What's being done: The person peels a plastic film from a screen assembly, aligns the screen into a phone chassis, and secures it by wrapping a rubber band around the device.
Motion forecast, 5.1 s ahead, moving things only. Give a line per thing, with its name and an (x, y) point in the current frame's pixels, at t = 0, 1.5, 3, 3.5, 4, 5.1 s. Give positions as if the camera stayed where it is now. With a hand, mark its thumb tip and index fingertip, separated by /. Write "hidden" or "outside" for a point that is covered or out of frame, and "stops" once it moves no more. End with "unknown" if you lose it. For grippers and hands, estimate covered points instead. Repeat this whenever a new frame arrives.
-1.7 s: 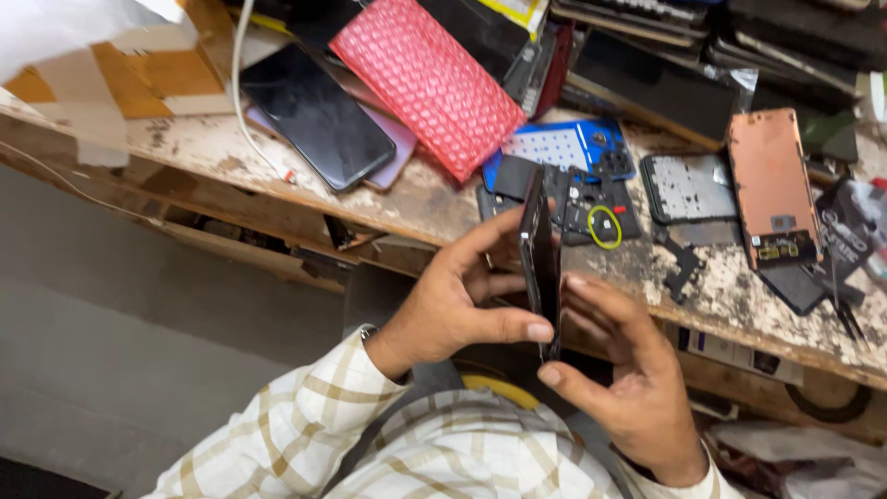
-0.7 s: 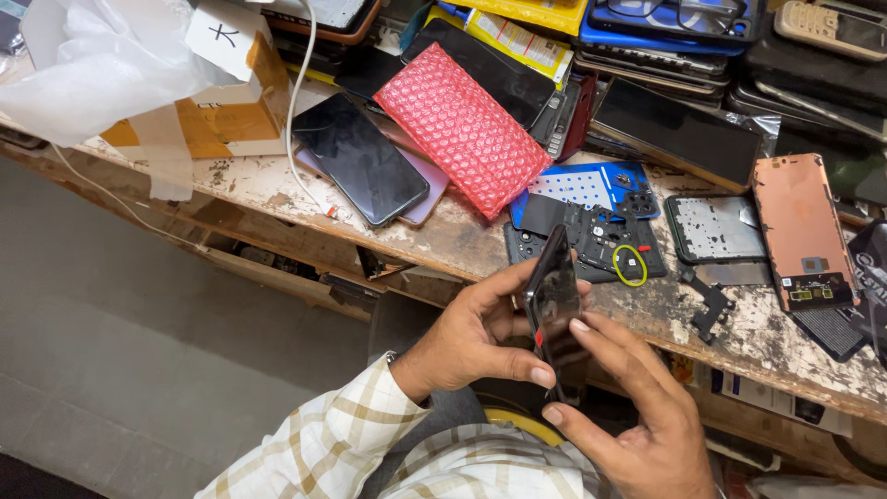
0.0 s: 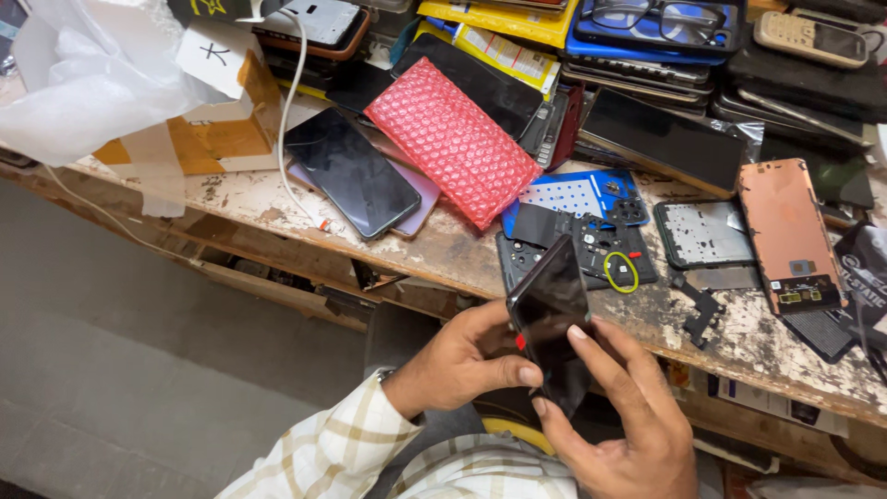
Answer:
black smartphone with open back: (553, 327) (553, 323) (553, 345) (553, 346) (556, 365) (547, 401)
left hand: (540, 380)/(563, 299) (477, 276)/(511, 288) (505, 289)/(527, 284) (505, 283)/(525, 300) (511, 302)/(529, 309) (505, 319)/(540, 307)
right hand: (543, 402)/(576, 332) (631, 352)/(613, 332) (612, 383)/(609, 325) (603, 389)/(601, 358) (642, 338)/(631, 312) (586, 343)/(585, 306)

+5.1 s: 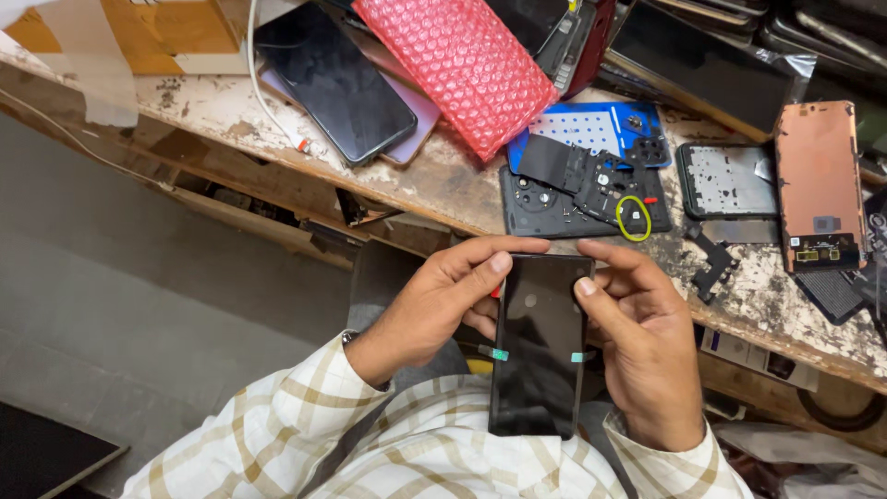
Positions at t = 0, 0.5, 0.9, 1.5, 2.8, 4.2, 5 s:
black smartphone with open back: (539, 345) (538, 356) (535, 357) (535, 360) (539, 357) (523, 286) (518, 245)
left hand: (502, 260)/(540, 249) (503, 278)/(535, 272) (497, 284)/(532, 269) (496, 285)/(530, 274) (514, 294)/(536, 274) (469, 208)/(491, 187) (461, 174)/(477, 149)
right hand: (585, 289)/(588, 251) (606, 290)/(582, 270) (598, 300)/(582, 270) (590, 304)/(580, 270) (607, 303)/(583, 300) (637, 308)/(598, 284) (584, 338)/(573, 328)

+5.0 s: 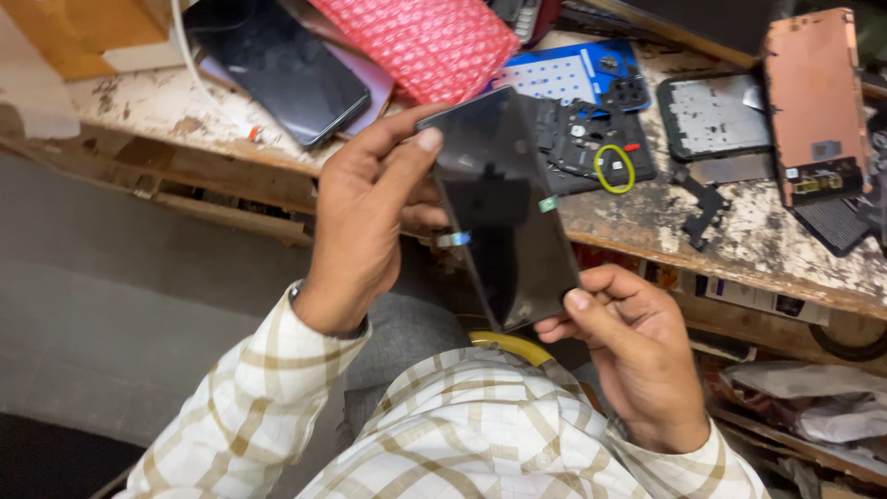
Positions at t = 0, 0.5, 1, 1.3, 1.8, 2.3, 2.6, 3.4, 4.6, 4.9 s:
black smartphone with open back: (499, 209) (517, 192) (513, 206) (517, 201) (452, 192) (458, 174) (457, 173) (516, 227) (470, 200) (472, 199)
left hand: (427, 141)/(443, 112) (450, 126)/(462, 94) (448, 149)/(458, 102) (433, 144)/(446, 84) (357, 187)/(425, 97) (465, 199)/(454, 171) (459, 196)/(449, 161) (522, 249)/(523, 202) (481, 237)/(479, 197) (482, 233)/(477, 193)
right hand: (579, 298)/(567, 289) (599, 276)/(580, 268) (566, 276)/(560, 267) (567, 291)/(573, 280) (519, 278)/(523, 244) (506, 260)/(509, 226) (493, 282)/(509, 245) (594, 232)/(588, 197) (587, 259)/(578, 247) (596, 257)/(578, 245)

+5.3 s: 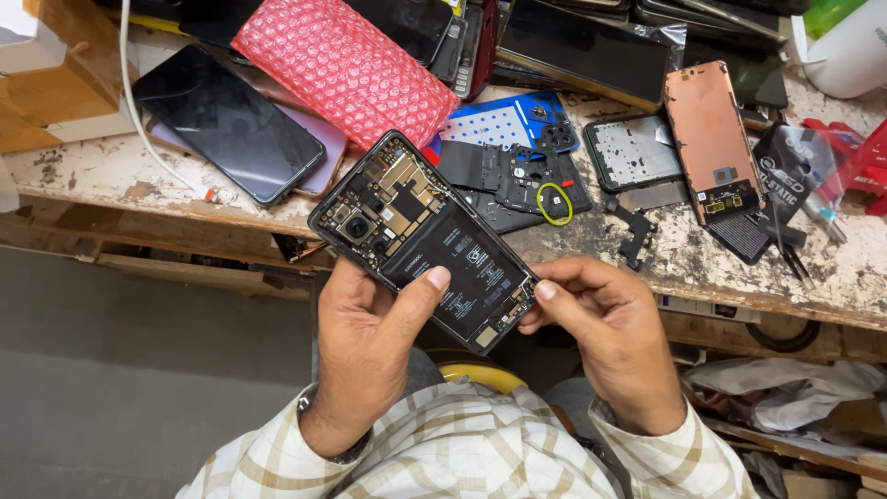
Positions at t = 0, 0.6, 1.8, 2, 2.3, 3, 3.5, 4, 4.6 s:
black smartphone with open back: (424, 243) (422, 249) (439, 250) (449, 254) (457, 263) (509, 298) (504, 301) (455, 291) (447, 263)
left hand: (436, 277)/(428, 239) (436, 286)/(426, 252) (440, 270)/(426, 227) (447, 274)/(438, 229) (458, 281)/(457, 233) (504, 332)/(515, 282) (501, 333)/(514, 280) (457, 307)/(463, 262) (448, 283)/(443, 244)
right hand: (547, 286)/(529, 274) (540, 288)/(529, 274) (545, 303)/(552, 285) (556, 303)/(556, 288) (579, 310)/(577, 294) (546, 276)/(545, 239) (542, 278)/(543, 247) (550, 273)/(550, 241) (539, 284)/(524, 280)

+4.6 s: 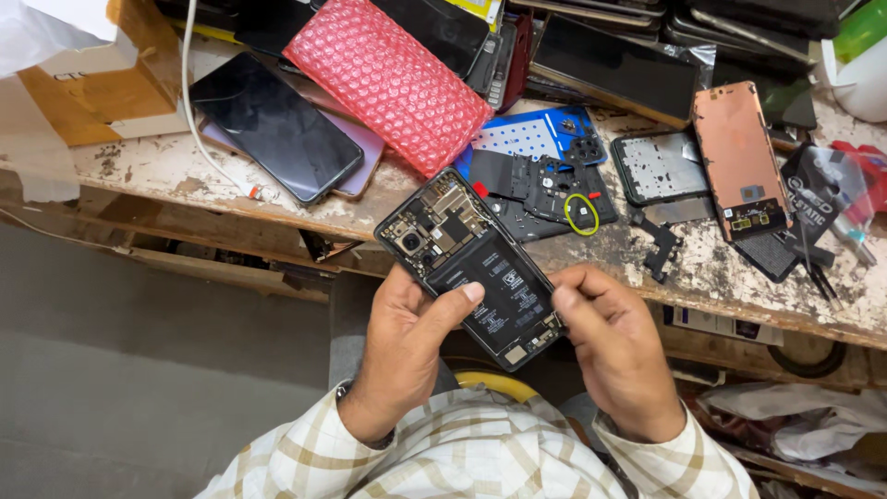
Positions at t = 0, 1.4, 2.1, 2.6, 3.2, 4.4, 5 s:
black smartphone with open back: (471, 270) (480, 328) (507, 322) (514, 341) (497, 312) (519, 368) (492, 292)
yellow-green rubber band: (581, 213) (576, 213) (577, 251) (526, 261) (525, 301) (519, 346) (581, 300)
left hand: (473, 289)/(469, 251) (482, 328)/(486, 311) (501, 322)/(525, 283) (516, 334)/(531, 315) (499, 286)/(508, 280) (511, 412)/(544, 373) (504, 312)/(536, 295)
right hand: (561, 294)/(546, 290) (582, 238)/(593, 222) (602, 260)/(619, 241) (636, 286)/(572, 241) (600, 383)/(598, 350) (561, 367)/(543, 354) (836, 359)/(783, 356)

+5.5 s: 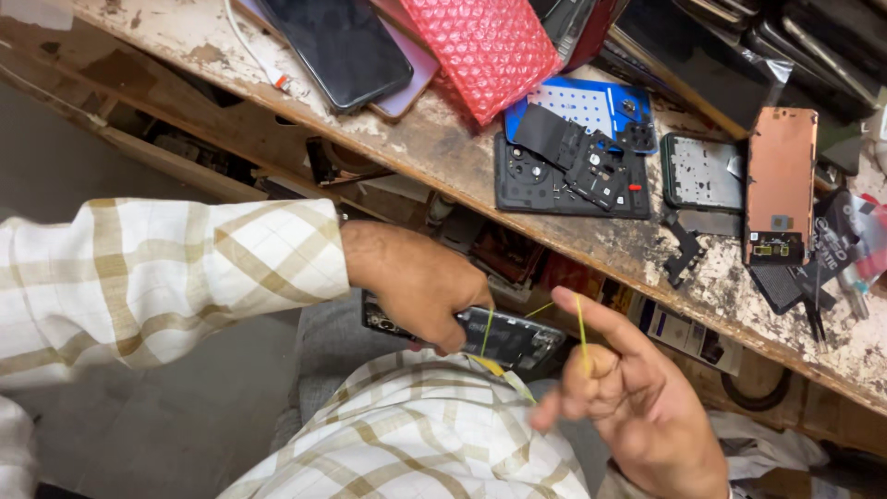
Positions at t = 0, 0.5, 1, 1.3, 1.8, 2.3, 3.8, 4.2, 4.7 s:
black smartphone with open back: (467, 330) (488, 287) (494, 295) (499, 297) (508, 250) (508, 234) (556, 260) (583, 231) (613, 194)
yellow-green rubber band: (534, 330) (515, 271) (519, 272) (528, 274) (515, 213) (496, 207) (537, 298) (560, 267) (590, 232)
left hand: (448, 347)/(455, 343) (503, 301)/(524, 300) (510, 309)/(539, 289) (515, 312)/(544, 293) (521, 243)/(548, 233) (499, 251)/(517, 221) (523, 295)/(527, 209) (547, 266)/(552, 178) (582, 230)/(589, 138)
right hand: (621, 436)/(570, 306) (535, 342)/(556, 321) (581, 318)/(629, 274) (573, 309)/(625, 270) (583, 314)/(592, 266) (549, 311)/(568, 274) (588, 309)/(615, 276) (607, 277)/(635, 250) (640, 240)/(663, 214)

